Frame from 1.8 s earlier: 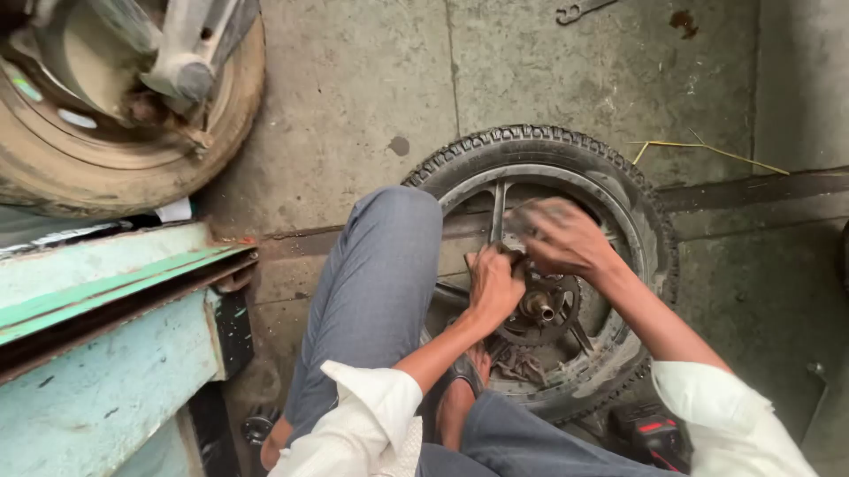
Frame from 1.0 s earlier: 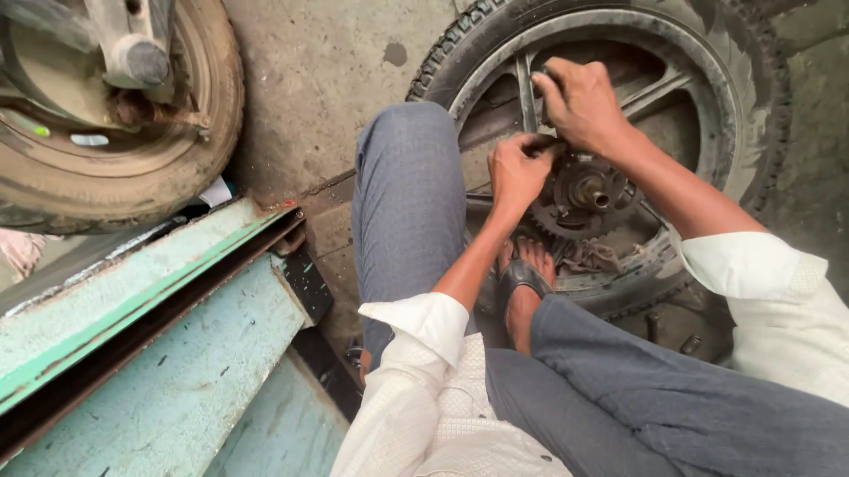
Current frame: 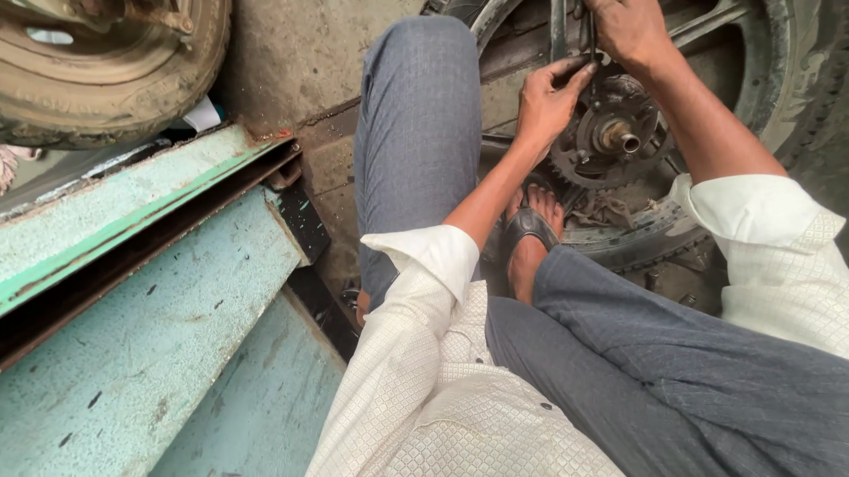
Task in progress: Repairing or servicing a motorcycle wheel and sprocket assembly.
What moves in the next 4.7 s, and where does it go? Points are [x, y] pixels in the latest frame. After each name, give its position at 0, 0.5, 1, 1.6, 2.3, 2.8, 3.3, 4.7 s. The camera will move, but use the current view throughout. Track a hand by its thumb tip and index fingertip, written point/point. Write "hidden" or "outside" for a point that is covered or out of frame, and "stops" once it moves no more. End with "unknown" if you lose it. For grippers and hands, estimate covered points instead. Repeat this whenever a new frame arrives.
metal ring spanner: [590, 27] [601, 32] [615, 39] [741, 48] [699, 65] [705, 51] [701, 50] [666, 84]
left hand: [590, 68]/[587, 62] [582, 72]/[573, 84] [601, 76]/[592, 64] [606, 73]/[626, 64] [626, 72]/[636, 60] [622, 74]/[634, 66] [626, 74]/[629, 64] [614, 56]/[625, 47]

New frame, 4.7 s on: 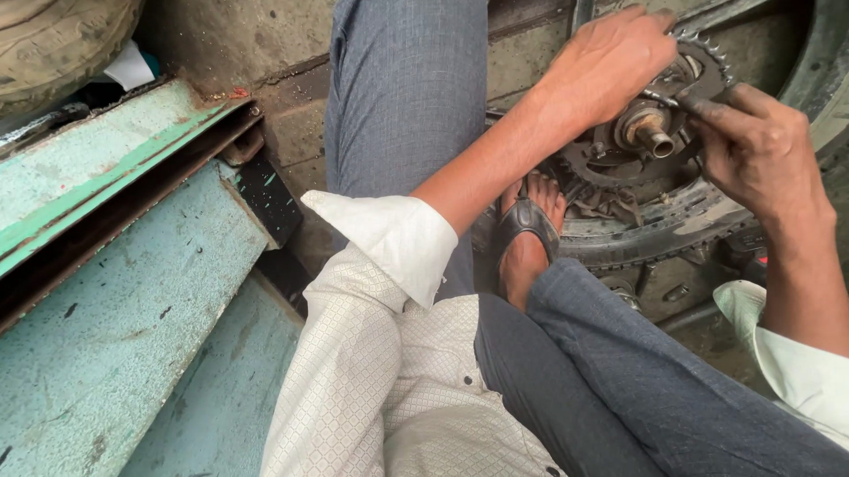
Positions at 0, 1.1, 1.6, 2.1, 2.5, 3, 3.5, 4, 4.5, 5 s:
metal ring spanner: [690, 109] [688, 93] [685, 95] [688, 84] [713, 60] [668, 68] [658, 69] [728, 87] [698, 109] [685, 108]
right hand: [700, 124]/[692, 103] [699, 93]/[732, 99] [732, 67]/[727, 58] [694, 82]/[721, 52] [703, 76]/[733, 73] [643, 92]/[658, 79] [648, 90]/[662, 77] [724, 105]/[734, 94] [712, 130]/[712, 105] [706, 121]/[704, 107]

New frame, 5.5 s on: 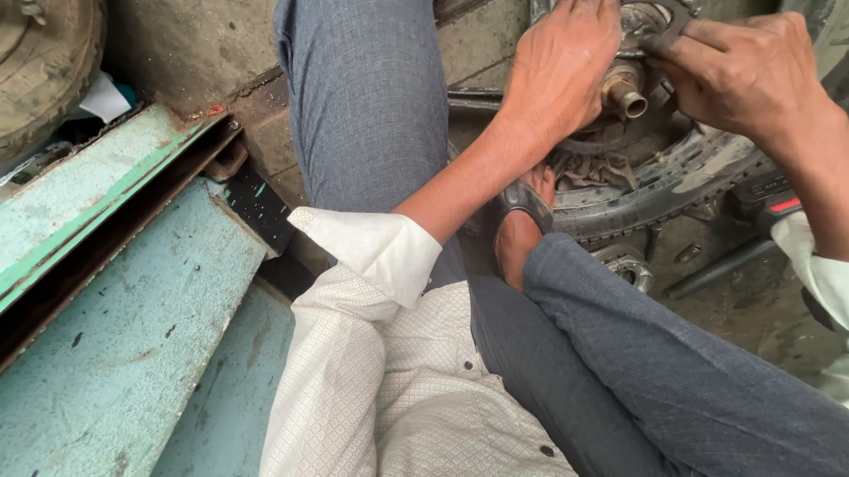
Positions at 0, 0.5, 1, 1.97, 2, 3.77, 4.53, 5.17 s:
metal ring spanner: [650, 53] [655, 53] [666, 27] outside outside hidden hidden outside
left hand: [583, 61]/[601, 9] [589, 60]/[598, 32] [601, 51]/[592, 35] [601, 59]/[596, 12] [600, 58]/[592, 9] [592, 40]/outside outside outside
right hand: [671, 58]/[670, 46] [675, 57]/[668, 54] [669, 57]/[658, 54] outside outside unknown

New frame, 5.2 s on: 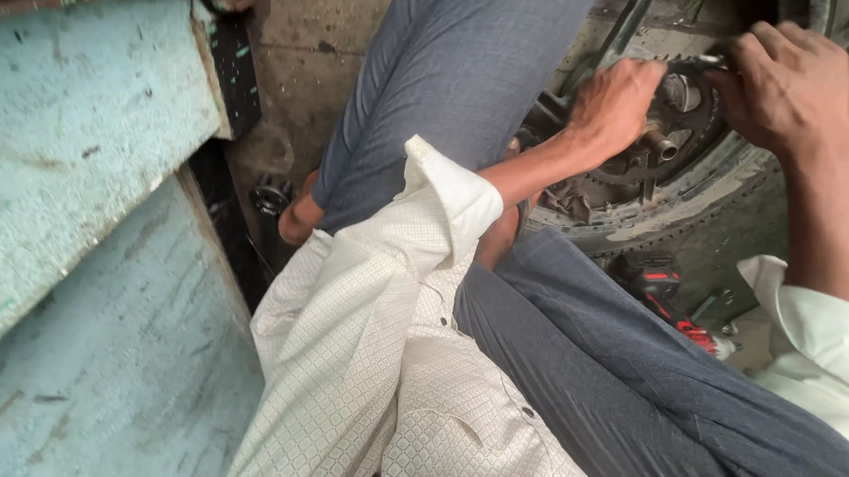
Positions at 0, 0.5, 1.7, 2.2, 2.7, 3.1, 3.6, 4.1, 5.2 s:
metal ring spanner: [719, 61] [690, 80] hidden hidden hidden [642, 200] [629, 186] [630, 179] [603, 193]
left hand: [629, 88]/[644, 81] [639, 86]/[645, 81] [638, 91]/[659, 57] [642, 82]/[666, 43] [637, 117]/[658, 70] [631, 158]/[637, 130] [627, 152]/[637, 131] [614, 155]/[629, 132] [605, 160]/[620, 132]
right hand: [717, 84]/[737, 66] [711, 83]/[723, 76] [715, 46]/[749, 54] unknown

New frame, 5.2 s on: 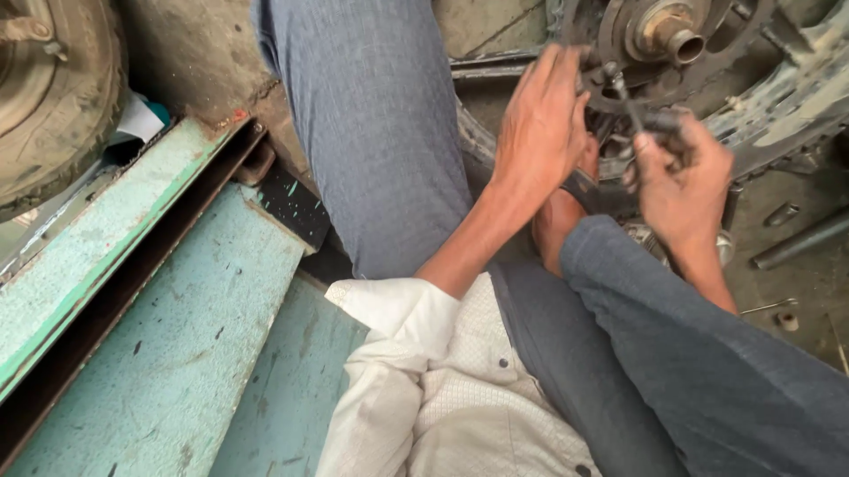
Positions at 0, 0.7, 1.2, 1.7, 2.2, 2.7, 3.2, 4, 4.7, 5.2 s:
metal ring spanner: [631, 113] [601, 108] [598, 121] [596, 120] [595, 116] [591, 113] [581, 85] [584, 96] [574, 104] [580, 81]
left hand: [583, 96]/[577, 51] [593, 102]/[580, 87] [589, 102]/[564, 49] [588, 104]/[577, 59] [589, 99]/[574, 55] [580, 106]/[570, 59] [575, 99]/[560, 38] [542, 127]/[533, 92] [538, 138]/[517, 139] [526, 123]/[517, 117]
right hand: [639, 145]/[646, 147] [596, 128]/[603, 132] [619, 119]/[620, 110] [619, 118]/[614, 134] [606, 122]/[611, 133] [579, 126]/[585, 137] [571, 123]/[570, 142] [571, 103]/[558, 119] [575, 95]/[548, 106] [557, 78]/[539, 89]

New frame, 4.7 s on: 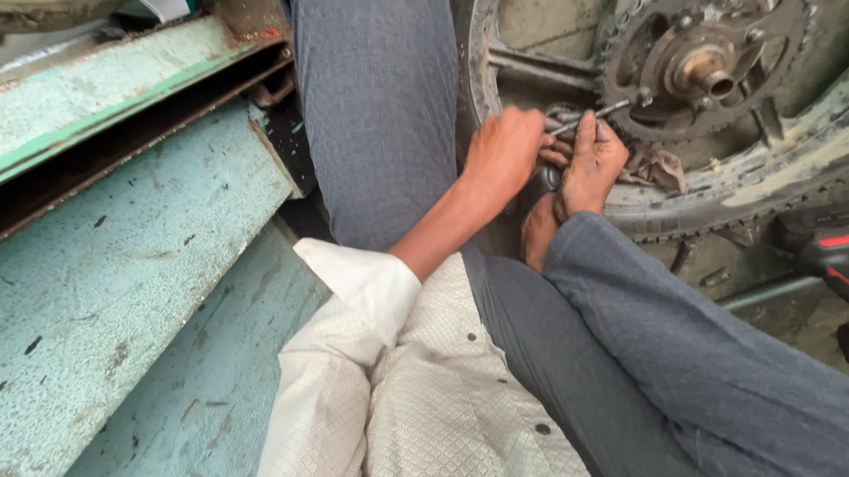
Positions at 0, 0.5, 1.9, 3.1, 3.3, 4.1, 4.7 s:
metal ring spanner: [586, 121] [595, 106] [679, 136] [658, 122] [657, 118] [653, 122] [660, 127]
left hand: [549, 139]/[530, 136] [540, 126]/[535, 119] [611, 104]/[626, 82] [619, 114]/[617, 74] [617, 107]/[614, 69] [625, 66]/[621, 41] [634, 73]/[625, 34]
right hand: [590, 113]/[563, 118] [577, 97]/[558, 103] [654, 142]/[641, 147] [632, 99]/[635, 95] [631, 99]/[633, 101] [626, 100]/[632, 100] [634, 101]/[646, 94]

